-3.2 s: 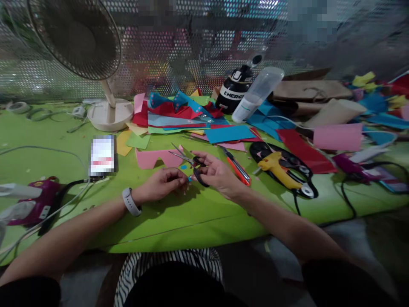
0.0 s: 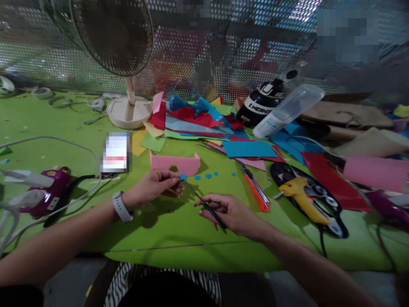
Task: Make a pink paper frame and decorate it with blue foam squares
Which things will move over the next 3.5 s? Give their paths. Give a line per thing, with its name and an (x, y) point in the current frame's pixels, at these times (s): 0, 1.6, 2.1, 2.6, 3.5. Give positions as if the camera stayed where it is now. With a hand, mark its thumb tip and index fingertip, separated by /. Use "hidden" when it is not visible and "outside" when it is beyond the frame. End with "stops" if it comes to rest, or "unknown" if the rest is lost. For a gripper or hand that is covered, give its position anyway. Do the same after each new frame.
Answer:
black-handled scissors: (203, 202) (195, 189) stops
black ENERGY water bottle: (260, 104) (260, 104) (260, 104) (251, 104) (245, 99)
left hand: (182, 181)/(182, 185) (174, 179)/(175, 180) (170, 175)/(171, 171) (172, 176)/(173, 173) (172, 178)/(176, 175)
right hand: (196, 219)/(195, 210) (204, 201)/(197, 183) (213, 165)/(219, 138) (250, 86)/(289, 76) (246, 85)/(284, 67)

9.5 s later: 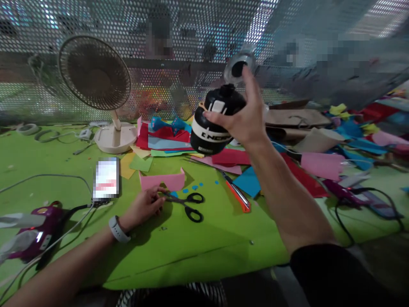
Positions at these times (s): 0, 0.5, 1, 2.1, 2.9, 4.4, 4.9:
black ENERGY water bottle: (215, 122) (218, 105) (218, 118) (221, 120) stops
pink paper glasses frame: (162, 181) (162, 181) (162, 181) (162, 181) (168, 176) stops
yellow hot glue gun: (276, 196) (276, 196) (276, 196) (276, 196) (276, 196) (257, 155) (202, 161)
left hand: (167, 198)/(168, 194) (167, 199)/(170, 195) (167, 199)/(169, 195) (142, 174)/(145, 166) (155, 181)/(150, 179) (155, 179)/(152, 179) (153, 178)/(151, 183)
right hand: (205, 116)/(240, 64) (210, 98)/(240, 74) (215, 106)/(238, 95) (261, 183)/(261, 184) (229, 209)/(226, 210) (248, 163)/(249, 158) (197, 170)/(199, 167)

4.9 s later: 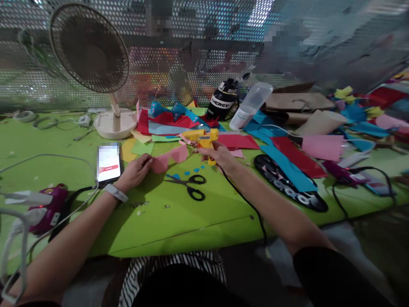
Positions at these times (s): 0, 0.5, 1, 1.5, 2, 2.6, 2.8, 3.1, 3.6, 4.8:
pink paper glasses frame: (169, 157) (168, 163) (164, 174) (164, 177) (164, 176) (167, 174) (171, 168) (173, 166) (169, 156) (168, 154)
yellow hot glue gun: (202, 138) (189, 163) (185, 169) (183, 173) (183, 173) (182, 173) (182, 177) (202, 164) (237, 155) (266, 166)
left hand: (154, 161)/(152, 167) (152, 158)/(150, 168) (155, 159)/(150, 171) (156, 162)/(153, 173) (156, 162)/(152, 174) (157, 163)/(153, 174) (156, 164)/(151, 173) (152, 159)/(148, 170) (147, 153)/(145, 165) (147, 151)/(145, 164)
right hand: (197, 150)/(199, 148) (184, 174)/(184, 172) (181, 182)/(179, 180) (180, 185)/(175, 178) (179, 186)/(176, 177) (178, 186)/(175, 180) (179, 185)/(182, 185) (196, 171)/(199, 164) (237, 163)/(238, 155) (267, 171)/(273, 169)

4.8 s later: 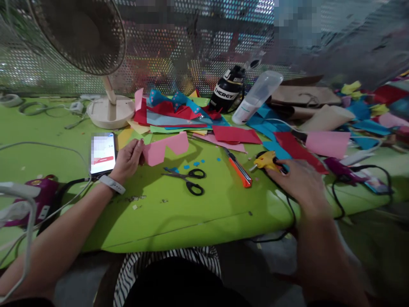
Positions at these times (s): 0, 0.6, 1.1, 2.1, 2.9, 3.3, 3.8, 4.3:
black-handled scissors: (185, 177) (185, 177) (185, 177) (186, 176) (189, 166) (181, 143) (179, 147) (179, 147)
pink paper glasses frame: (166, 146) (164, 142) (165, 143) (154, 131) (148, 125) (150, 129) (157, 137) (160, 144)
orange utility knife: (240, 171) (240, 171) (230, 169) (223, 170) stops
dark tweezers: (206, 140) (206, 140) (206, 140) (206, 140) (206, 140) (203, 139) (200, 138) (208, 149)
left hand: (143, 142)/(141, 156) (140, 139)/(138, 154) (142, 141)/(140, 155) (127, 132)/(132, 144) (122, 130)/(126, 142) (124, 133)/(129, 144) (133, 136)/(136, 151) (134, 153)/(140, 152)
right hand: (267, 166)/(274, 164) (231, 155)/(229, 152) (227, 171)/(228, 166) (199, 188)/(196, 179) (203, 178)/(200, 172) (195, 145)/(190, 139) (207, 138)/(206, 139) (220, 135)/(215, 129)

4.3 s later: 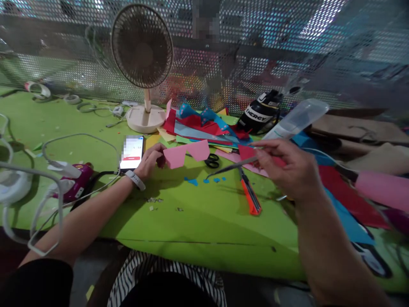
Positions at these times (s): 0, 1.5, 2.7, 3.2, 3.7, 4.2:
pink paper glasses frame: (186, 152) (189, 152) (189, 153) (192, 161) (185, 166) (186, 168)
dark tweezers: (235, 165) (231, 183) (233, 188) (233, 167) (211, 166) (211, 168)
small blue foam square: hidden (206, 179) (207, 181) (191, 166) (175, 165) (176, 166)
left hand: (161, 155)/(166, 156) (167, 154)/(170, 155) (167, 155)/(171, 157) (170, 158)/(172, 162) (171, 161)/(174, 165) (173, 163)/(176, 168)
right hand: (252, 154)/(247, 147) (210, 182)/(209, 183) (213, 184)/(209, 183) (209, 161)/(207, 157) (188, 164)/(187, 157) (189, 165)/(185, 158)

